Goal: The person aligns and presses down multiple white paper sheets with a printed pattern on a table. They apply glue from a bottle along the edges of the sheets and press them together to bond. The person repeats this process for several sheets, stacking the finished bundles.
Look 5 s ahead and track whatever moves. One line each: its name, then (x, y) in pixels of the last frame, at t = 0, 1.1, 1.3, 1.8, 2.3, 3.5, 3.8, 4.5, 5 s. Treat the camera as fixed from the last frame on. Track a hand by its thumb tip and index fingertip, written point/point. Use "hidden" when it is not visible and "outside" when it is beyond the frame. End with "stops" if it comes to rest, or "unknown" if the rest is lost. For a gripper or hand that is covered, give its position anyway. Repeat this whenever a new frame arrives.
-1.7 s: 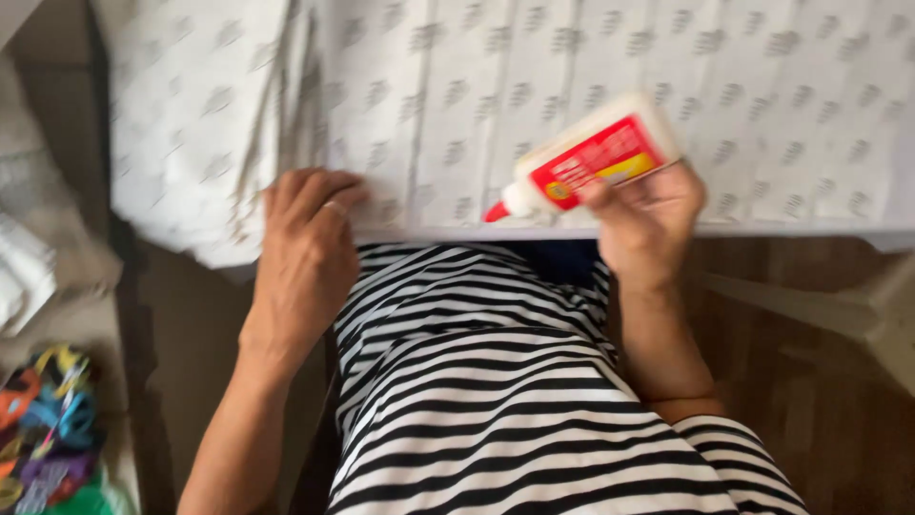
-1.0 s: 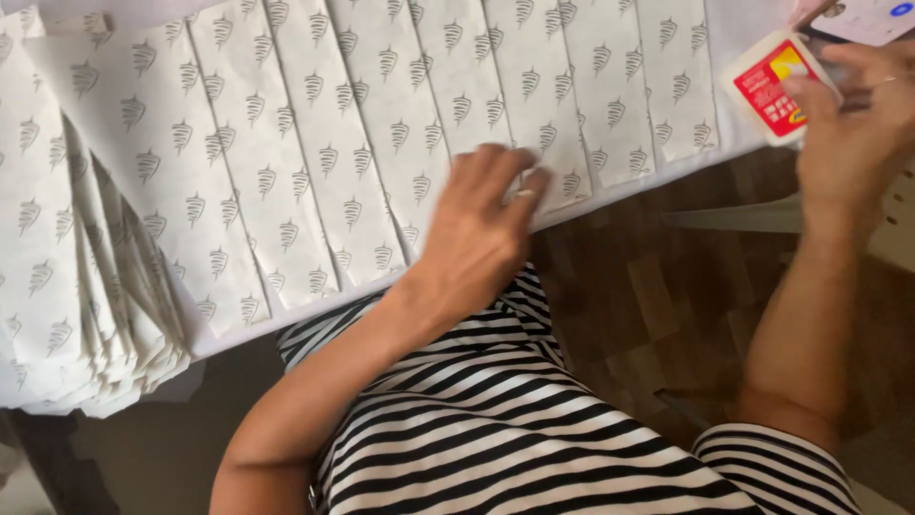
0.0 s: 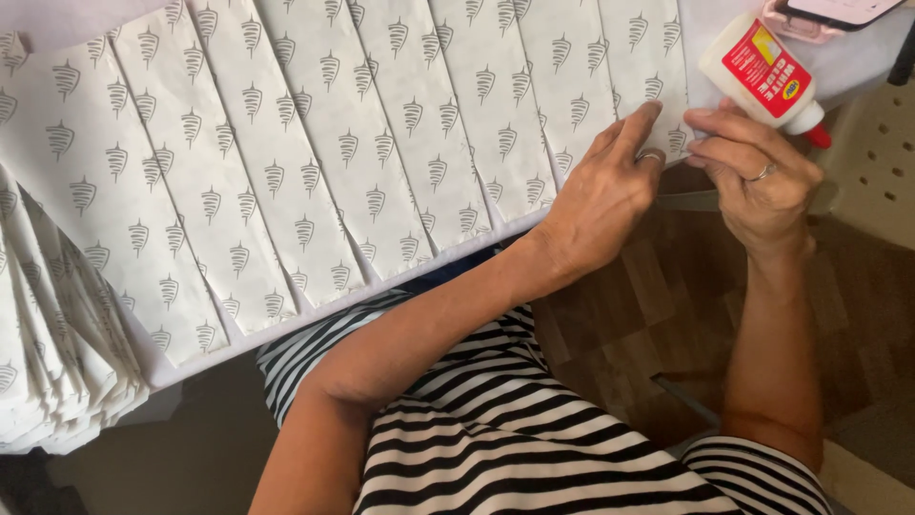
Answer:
left hand: (631, 172)/(642, 167) (614, 156)/(648, 132) (619, 159)/(653, 132) (623, 135)/(647, 120) (626, 140)/(644, 125) (568, 192)/(577, 196) (564, 189)/(572, 191) (541, 199)/(571, 173) (537, 195)/(571, 170)
right hand: (691, 140)/(689, 145) (661, 130)/(698, 113) (670, 127)/(696, 115) (664, 136)/(700, 117) (663, 124)/(693, 112) (621, 173)/(622, 177) (622, 163)/(622, 171) (611, 151)/(621, 147) (628, 146)/(620, 145)

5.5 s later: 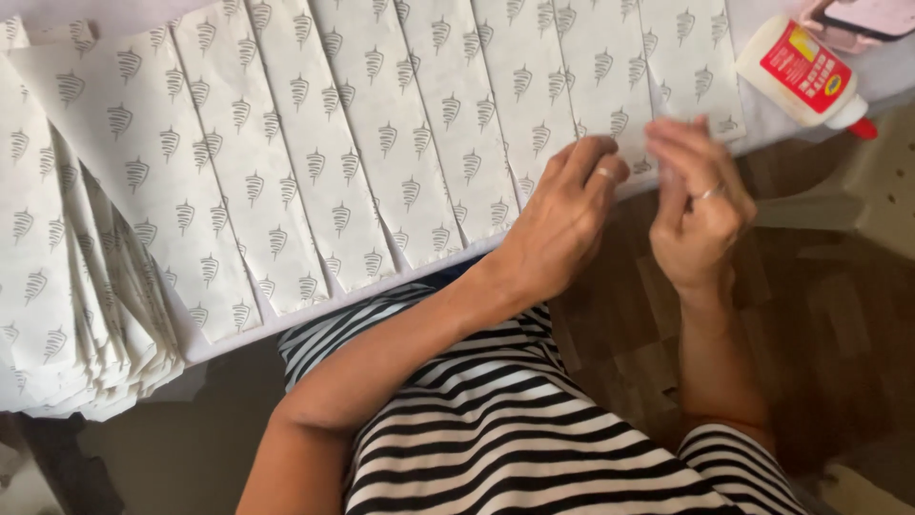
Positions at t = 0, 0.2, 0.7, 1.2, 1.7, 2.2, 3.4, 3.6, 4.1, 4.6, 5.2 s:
white printed paper sleeve: (460, 122) (460, 122) (460, 122) (460, 122) (460, 122) (460, 122) (458, 132) (456, 134) (457, 144) (453, 142) (427, 155)
left hand: (601, 192)/(616, 172) (551, 200)/(562, 178) (549, 216)/(542, 216) (542, 203)/(532, 209) (532, 207)/(531, 202) (538, 209)/(535, 194) (483, 245)/(473, 245) (482, 237)/(472, 244) (472, 234)/(462, 229) (471, 228)/(467, 213) (438, 256)/(439, 236)
right hand: (674, 155)/(647, 145) (650, 156)/(632, 136) (580, 204)/(581, 197) (573, 188)/(589, 190) (569, 176)/(582, 171) (557, 176)/(578, 168) (511, 231)/(512, 226) (506, 219)/(515, 221) (487, 211)/(508, 201) (511, 203)/(508, 200) (505, 218)/(482, 206)

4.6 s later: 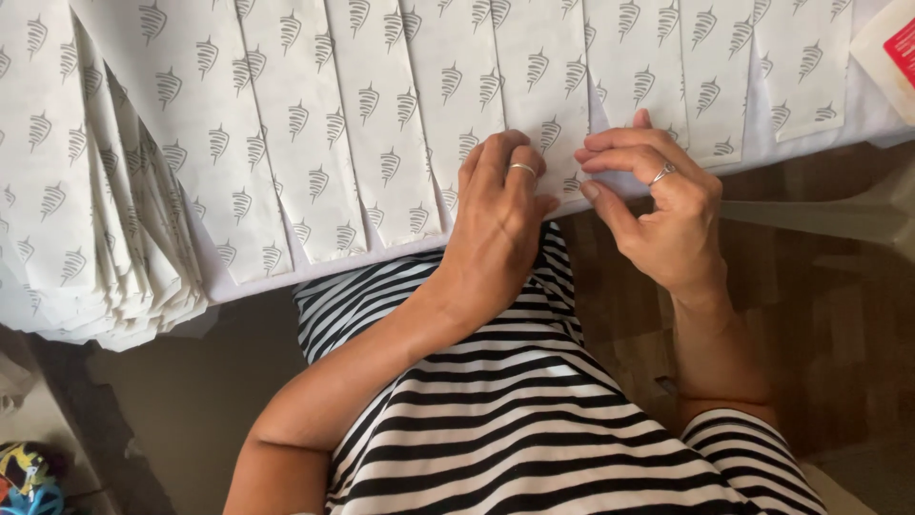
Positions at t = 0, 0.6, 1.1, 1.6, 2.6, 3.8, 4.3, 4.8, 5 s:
white printed paper sleeve: (459, 97) (459, 97) (457, 100) (459, 108) (449, 112) (433, 117) stops
white printed paper sleeve: (385, 120) (385, 120) (385, 120) (385, 120) (385, 120) (413, 110) (421, 116) stops
left hand: (533, 194)/(537, 176) (503, 220)/(510, 198) (460, 238)/(454, 223) (468, 227)/(460, 234) (480, 217)/(463, 200) (453, 242)/(438, 203) (425, 249)/(422, 246) (425, 223)/(414, 233) (425, 230)/(415, 229)
right hand: (586, 171)/(587, 168) (581, 187)/(561, 170) (492, 228)/(491, 204) (500, 212)/(511, 216) (498, 201)/(497, 184) (469, 234)/(465, 206) (459, 234)/(464, 228) (447, 220)/(464, 220) (435, 213)/(449, 195)

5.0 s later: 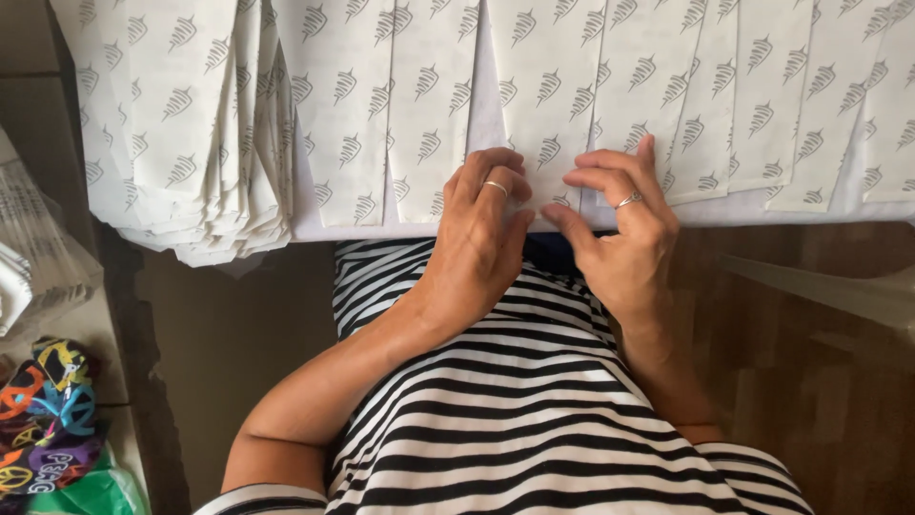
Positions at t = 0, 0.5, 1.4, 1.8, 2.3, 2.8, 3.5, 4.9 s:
white printed paper sleeve: (546, 103) (538, 104) (571, 91) stops
white printed paper sleeve: (430, 112) (430, 112) (455, 81) (519, 99) (505, 105) stops
left hand: (524, 209)/(521, 205) (540, 203)/(528, 182) (528, 189)/(510, 138) (509, 233)/(505, 179) (493, 224)/(485, 220) (487, 225)/(482, 225) (490, 213)/(478, 224) (481, 216)/(472, 197)
right hand: (547, 194)/(570, 179) (562, 206)/(569, 186) (565, 205)/(567, 167) (523, 228)/(532, 201) (522, 223)/(531, 214) (530, 220)/(535, 217) (524, 207)/(540, 219) (514, 200)/(536, 202)

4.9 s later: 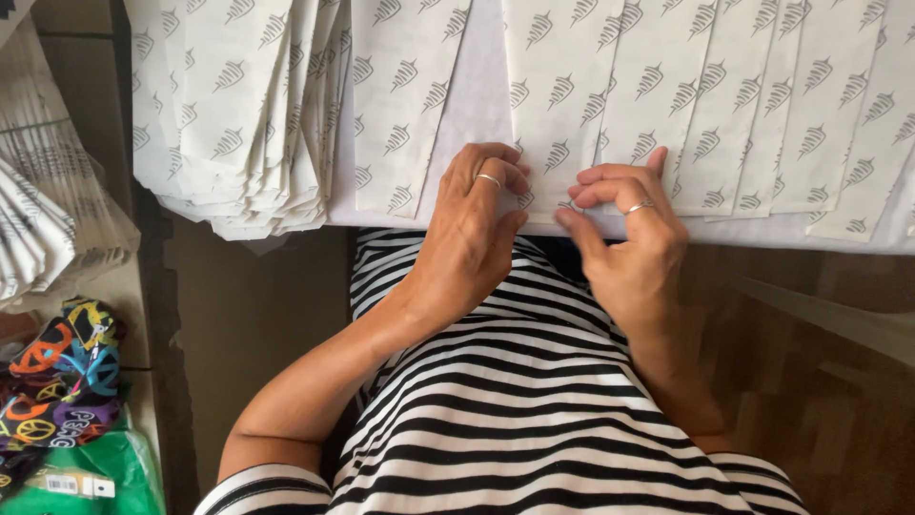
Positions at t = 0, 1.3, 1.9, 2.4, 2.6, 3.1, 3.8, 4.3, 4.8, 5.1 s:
white printed paper sleeve: (559, 109) (641, 88) stops
white printed paper sleeve: (400, 106) (529, 105) (528, 109) (529, 113) (530, 113) (531, 110) (535, 83) (528, 68) stops
left hand: (521, 216)/(517, 196) (506, 233)/(508, 210) (495, 230)/(497, 223) (499, 219)/(491, 220) (503, 210)/(489, 219) (503, 214)/(482, 203) (504, 214)/(490, 182) (500, 211)/(495, 178) (579, 277)/(593, 268) (588, 264)/(600, 242)
right hand: (558, 203)/(581, 206) (533, 228)/(543, 212) (537, 228)/(546, 227) (539, 217)/(546, 223) (538, 211)/(549, 223) (524, 203)/(541, 190) (540, 204)/(545, 189) (536, 201)/(549, 187) (640, 278)/(641, 266) (615, 258)/(619, 244)

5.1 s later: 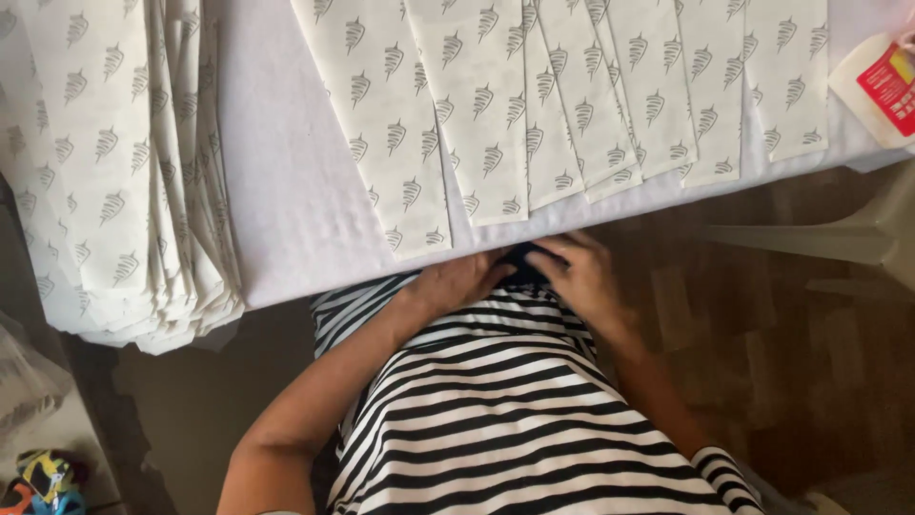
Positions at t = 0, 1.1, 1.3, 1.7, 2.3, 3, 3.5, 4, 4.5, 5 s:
white printed paper sleeve: (788, 79) (788, 79) (753, 53) (625, 65) hidden hidden hidden hidden hidden hidden
white printed paper sleeve: (715, 92) (715, 92) (715, 92) (616, 103) hidden hidden hidden hidden hidden hidden
white printed paper sleeve: (653, 86) (653, 86) (653, 86) (570, 88) hidden hidden hidden hidden hidden hidden
white printed paper sleeve: (590, 93) (590, 93) (590, 93) (530, 107) hidden hidden hidden hidden hidden hidden
white printed paper sleeve: (476, 109) (476, 109) (476, 109) (462, 76) hidden hidden hidden hidden hidden hidden
white printed paper sleeve: (383, 123) (383, 123) (374, 121) (386, 45) hidden hidden hidden hidden hidden hidden
bundle of printed paper sleeves: hidden hidden hidden hidden (528, 95) (480, 75) (372, 93) (359, 88) (452, 106) (465, 152)
left hand: (509, 271)/(517, 247) (463, 293)/(470, 248) (421, 175)/(321, 109) (511, 134)/(413, 58) (475, 93)/(399, 54) (403, 79)/(375, 50) (311, 98)/(357, 66) (340, 95)/(345, 73) (290, 149)/(228, 90) (376, 168)/(323, 106)
right hand: (534, 257)/(534, 243) (697, 141)/(738, 73) (685, 72)/(751, 2) (630, 83)/(686, 36) (574, 107)/(593, 81) (507, 137)/(508, 63) (482, 132)/(493, 121) (505, 221)/(607, 100) (580, 126)/(632, 92) (675, 113)/(674, 96)

